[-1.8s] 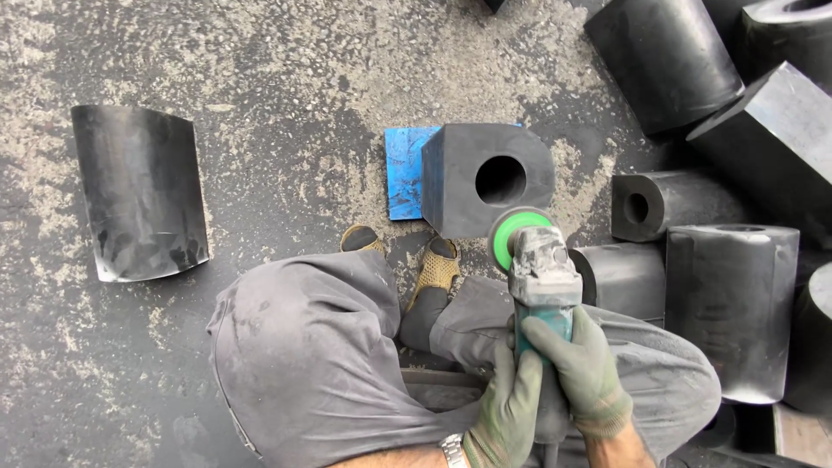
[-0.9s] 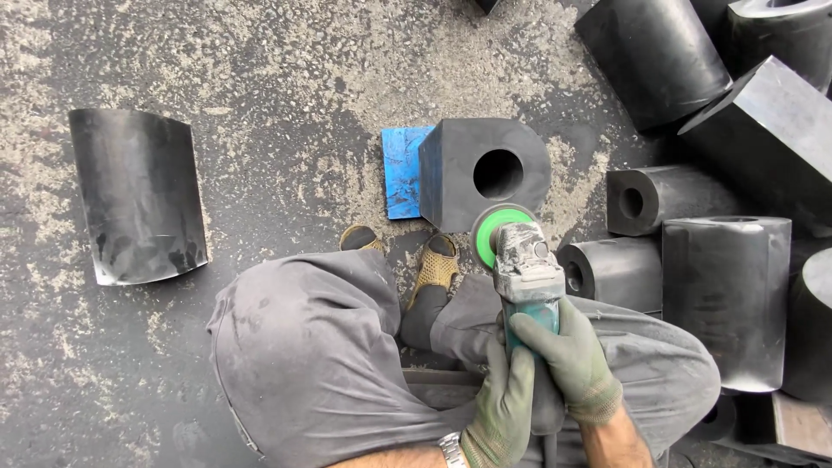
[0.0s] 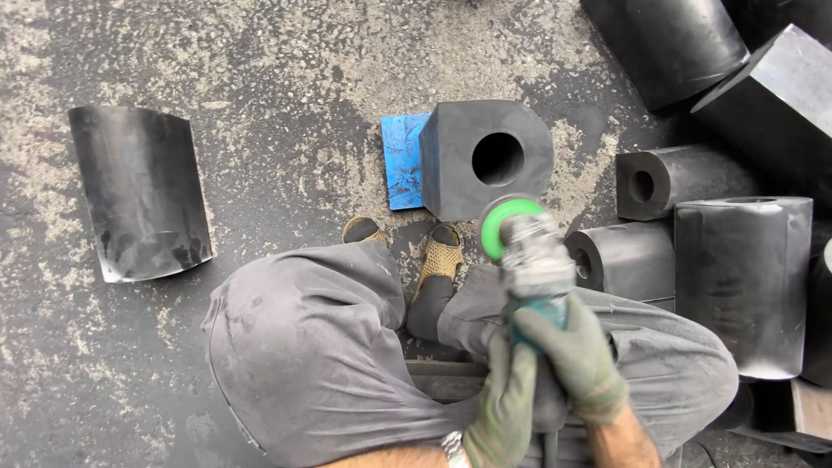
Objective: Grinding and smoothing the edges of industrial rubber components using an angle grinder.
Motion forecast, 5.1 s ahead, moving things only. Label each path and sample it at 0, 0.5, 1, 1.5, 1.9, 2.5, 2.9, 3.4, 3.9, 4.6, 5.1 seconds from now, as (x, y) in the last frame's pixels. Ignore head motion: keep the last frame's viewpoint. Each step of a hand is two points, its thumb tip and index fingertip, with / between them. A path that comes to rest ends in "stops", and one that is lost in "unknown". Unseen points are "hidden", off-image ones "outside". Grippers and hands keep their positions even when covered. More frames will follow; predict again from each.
teal angle grinder with green disc: (537, 289) (508, 298) (613, 301) (518, 297) (544, 285) (596, 250) (627, 301) (578, 330) (519, 336) (505, 319) (524, 313)
black D-shaped rubber block with hole: (489, 160) (489, 160) (489, 160) (489, 160) (489, 160) (489, 160) (479, 155) (480, 166) (476, 188) stops
left hand: (529, 353)/(528, 324) (504, 355)/(497, 326) (586, 363)/(555, 316) (516, 358)/(498, 320) (528, 339)/(511, 315) (535, 314)/(529, 281) (528, 205)/(500, 164) (453, 196)/(469, 195) (475, 327)/(435, 327) (502, 391)/(477, 373) (522, 386)/(496, 354)
right hand: (522, 314)/(518, 298) (498, 328)/(497, 302) (600, 317)/(575, 307) (505, 319)/(495, 309) (527, 299)/(514, 296) (598, 246)/(570, 237) (640, 295)/(606, 277) (574, 329)/(551, 319) (501, 348)/(491, 338) (489, 338)/(480, 327) (507, 328)/(497, 322)

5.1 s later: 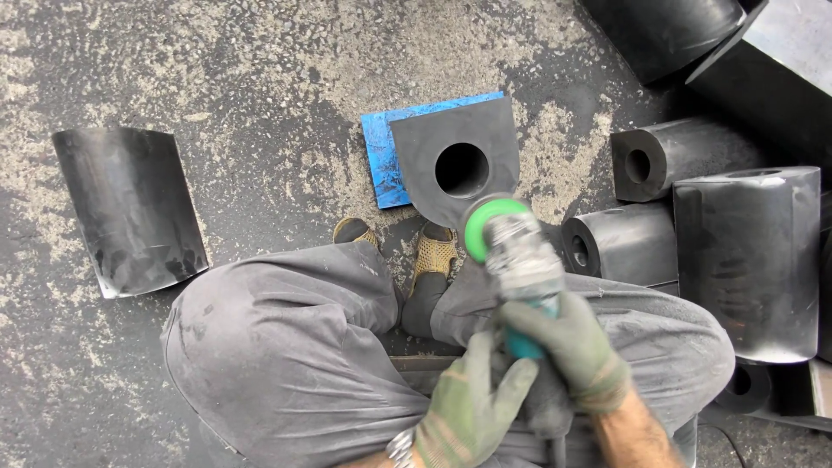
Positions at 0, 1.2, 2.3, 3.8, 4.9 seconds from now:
teal angle grinder with green disc: (528, 292) (529, 283) (517, 309) (479, 291) (531, 305)
left hand: (527, 367)/(501, 335) (546, 369)/(510, 329) (547, 391)/(513, 335) (512, 359)/(485, 322) (543, 377)/(507, 340)
right hand: (510, 309)/(500, 302) (510, 302)/(502, 294) (509, 326)/(497, 302) (468, 317)/(466, 295) (515, 327)/(509, 312)

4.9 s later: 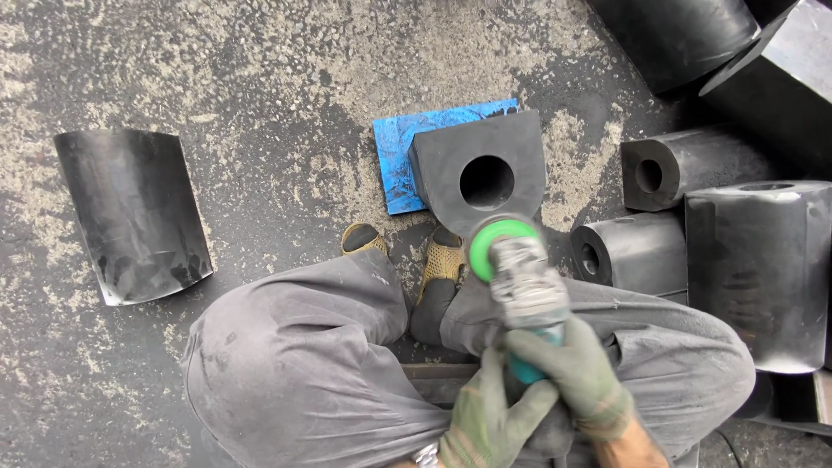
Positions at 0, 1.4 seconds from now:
teal angle grinder with green disc: (533, 315) (515, 273)
left hand: (548, 388)/(509, 349) (525, 357)/(502, 336)
right hand: (518, 337)/(511, 321) (499, 289)/(490, 287)

